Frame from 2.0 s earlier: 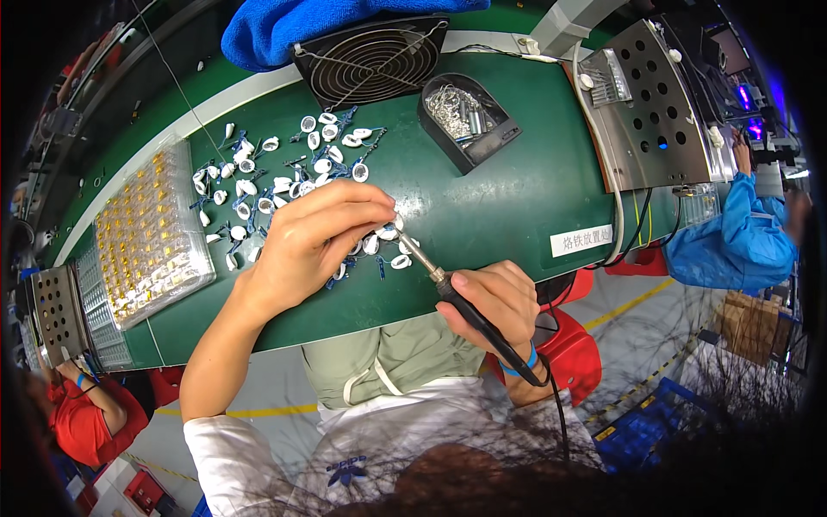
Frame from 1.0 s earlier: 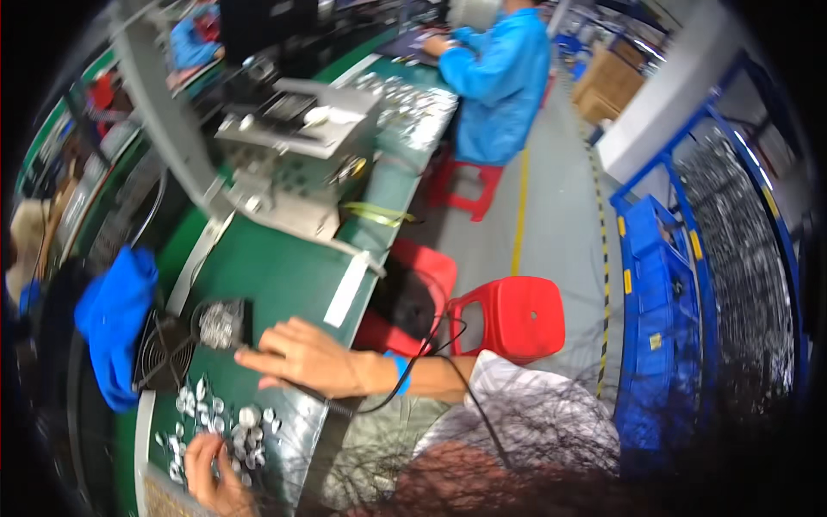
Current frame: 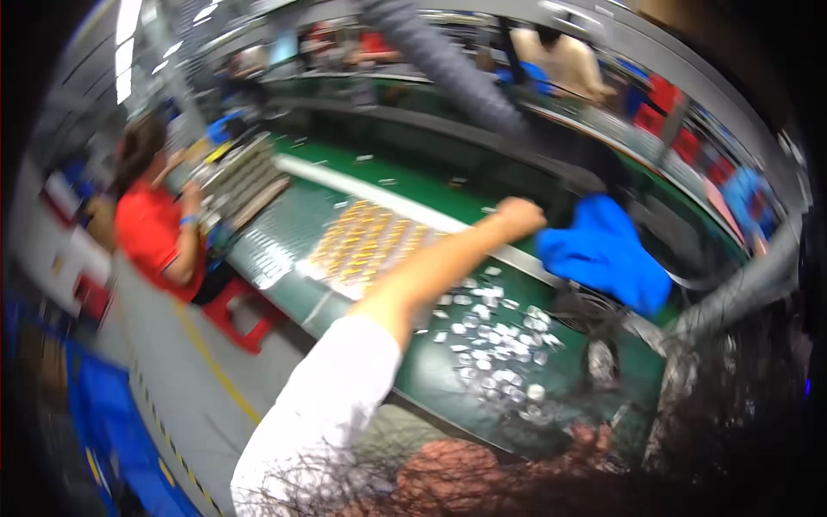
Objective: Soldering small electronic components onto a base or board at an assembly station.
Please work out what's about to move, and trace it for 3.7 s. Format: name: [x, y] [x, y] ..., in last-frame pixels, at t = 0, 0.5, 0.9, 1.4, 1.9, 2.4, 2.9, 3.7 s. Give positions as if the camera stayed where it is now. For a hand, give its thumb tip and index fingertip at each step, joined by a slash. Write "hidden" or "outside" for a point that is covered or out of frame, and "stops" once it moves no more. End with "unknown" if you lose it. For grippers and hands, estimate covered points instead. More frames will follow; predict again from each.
black-handled soldering iron: [607, 437] [587, 444] [557, 444] [540, 421] [544, 430] [547, 428] [559, 467] [529, 468]
white earbud shell with blue circuit strip: hidden [482, 267] [525, 391] [525, 396] [527, 393] [529, 391] [531, 389] [533, 395]
small gold electronic component: hidden hidden hidden hidden [374, 236] [383, 237] [539, 370] [532, 389]
left hand: [526, 225]/[525, 224] [486, 264]/[493, 251] [518, 386]/[524, 385] [518, 379]/[529, 375] [366, 235]/[373, 227] [375, 243]/[386, 239] [528, 366]/[536, 362] [525, 385]/[535, 383]
right hand: [581, 438]/[597, 425] [576, 434]/[595, 419] [552, 423]/[571, 411] [521, 423]/[525, 410] [517, 422]/[536, 411] [516, 422]/[537, 408] [541, 458]/[572, 434] [515, 445]/[541, 441]

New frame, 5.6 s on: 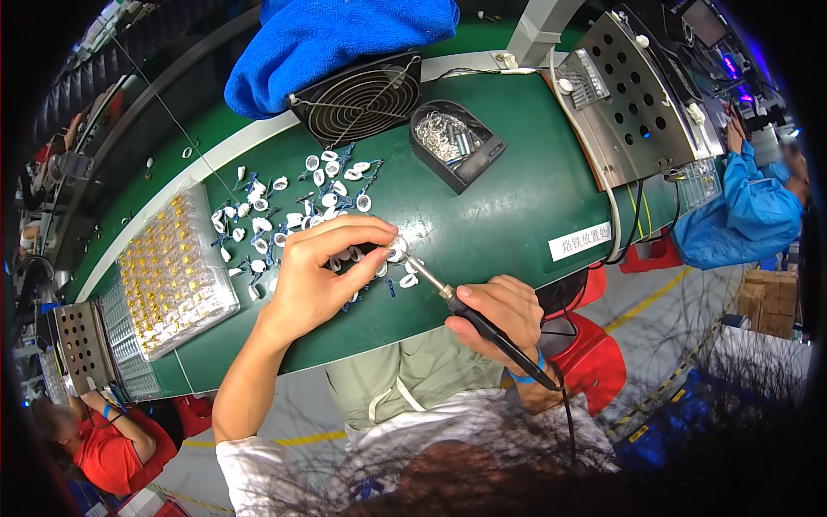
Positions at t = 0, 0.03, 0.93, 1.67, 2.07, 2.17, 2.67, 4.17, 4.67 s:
black-handled soldering iron: [479, 323] [479, 323] [476, 322] [473, 323] [478, 323] [481, 322] [502, 243] [468, 267] [434, 270]
white earbud shell with blue circuit strip: [394, 253] [394, 253] [394, 254] [394, 254] [394, 255] [395, 254] [385, 266] [381, 270] [377, 273]
left hand: [378, 254]/[386, 239] [378, 253]/[386, 238] [379, 255]/[392, 240] [382, 254]/[391, 238] [382, 253]/[393, 238] [383, 254]/[393, 238] [375, 264]/[375, 256] [367, 264]/[368, 259] [354, 279]/[357, 267]
right hand: [442, 320]/[463, 290] [443, 320]/[463, 289] [434, 323]/[455, 285] [432, 325]/[452, 288] [436, 326]/[457, 288] [440, 325]/[462, 288] [475, 231]/[484, 188] [439, 266]/[436, 258] [419, 280]/[402, 267]

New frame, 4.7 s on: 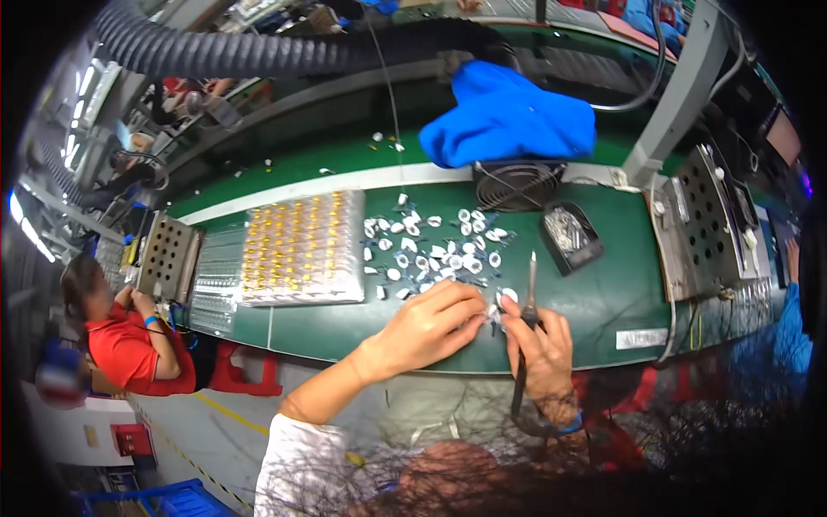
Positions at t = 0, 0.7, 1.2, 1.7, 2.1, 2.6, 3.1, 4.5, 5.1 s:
black-handled soldering iron: [527, 328] [544, 327] [548, 326] [546, 328] [566, 350] [555, 377] [544, 376] stops
white earbud shell with blue circuit strip: [491, 311] [360, 167] hidden hidden hidden hidden hidden hidden hidden
small gold electronic component: hidden hidden [265, 229] [284, 223] [441, 243] [500, 295] [502, 298] [503, 300] hidden
left hand: [467, 313]/[476, 303] [355, 169]/[355, 162] [263, 230]/[265, 222] [281, 228]/[283, 217] [434, 251]/[438, 239] [489, 297]/[498, 289] [490, 300]/[499, 291] stops
right hand: [512, 334]/[506, 317] [514, 334]/[524, 317] [521, 334]/[521, 312] [518, 330]/[527, 311] [536, 350]/[553, 324] [526, 364]/[554, 345] [513, 367]/[540, 346] [518, 373]/[547, 347] [516, 366]/[541, 345]

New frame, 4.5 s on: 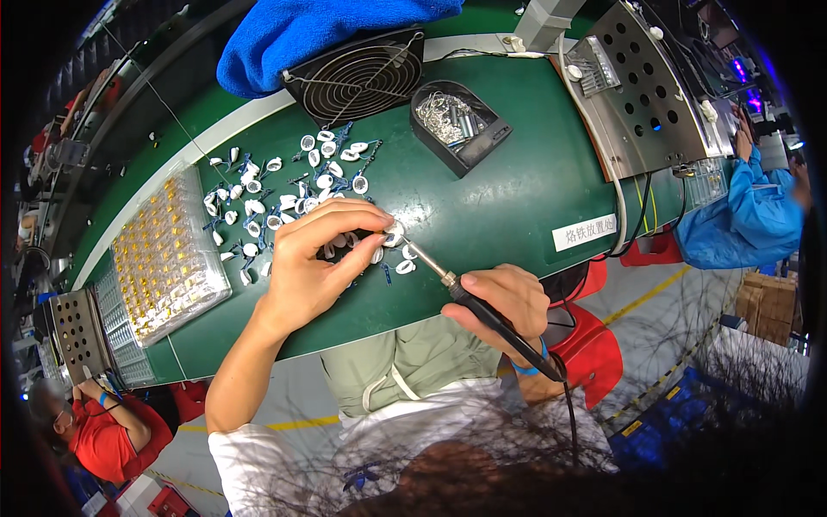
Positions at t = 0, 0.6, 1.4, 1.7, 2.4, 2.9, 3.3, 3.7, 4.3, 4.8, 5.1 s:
black-handled soldering iron: [479, 310] [472, 310] [473, 311] [473, 311] [478, 244] [481, 246] [486, 256] [459, 258] [442, 252] [453, 246] [448, 251]
white earbud shell with blue circuit strip: [390, 238] [392, 238] [391, 239] [390, 239] [194, 119] [243, 78] hidden hidden hidden hidden hidden
right hand: [439, 315]/[465, 278] [433, 307]/[455, 279] [435, 315]/[460, 279] [434, 315]/[456, 279] [448, 249]/[456, 209] [452, 259]/[465, 222] [459, 265]/[450, 249] [430, 255]/[429, 247] [416, 262]/[410, 250] [423, 254]/[419, 239] [429, 257]/[422, 246]

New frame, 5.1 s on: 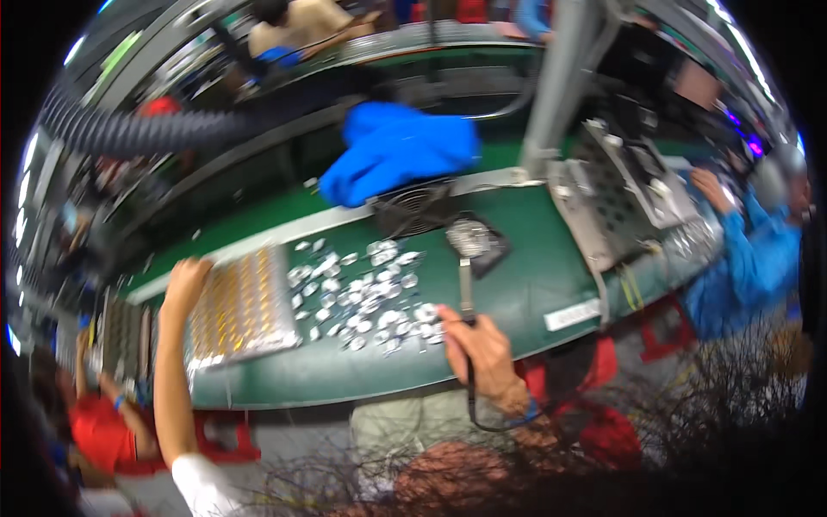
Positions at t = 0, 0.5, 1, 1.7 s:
black-handled soldering iron: [468, 331] [470, 331] [498, 359] [485, 373]
small gold electronic component: hidden [214, 268] [409, 290] [427, 312]
left hand: [205, 273]/[207, 271] [211, 278]/[210, 268] [401, 299]/[401, 288] [420, 316]/[420, 309]
right hand: [454, 337]/[449, 325] [453, 335]/[451, 326] [473, 359]/[481, 325] [465, 367]/[475, 345]

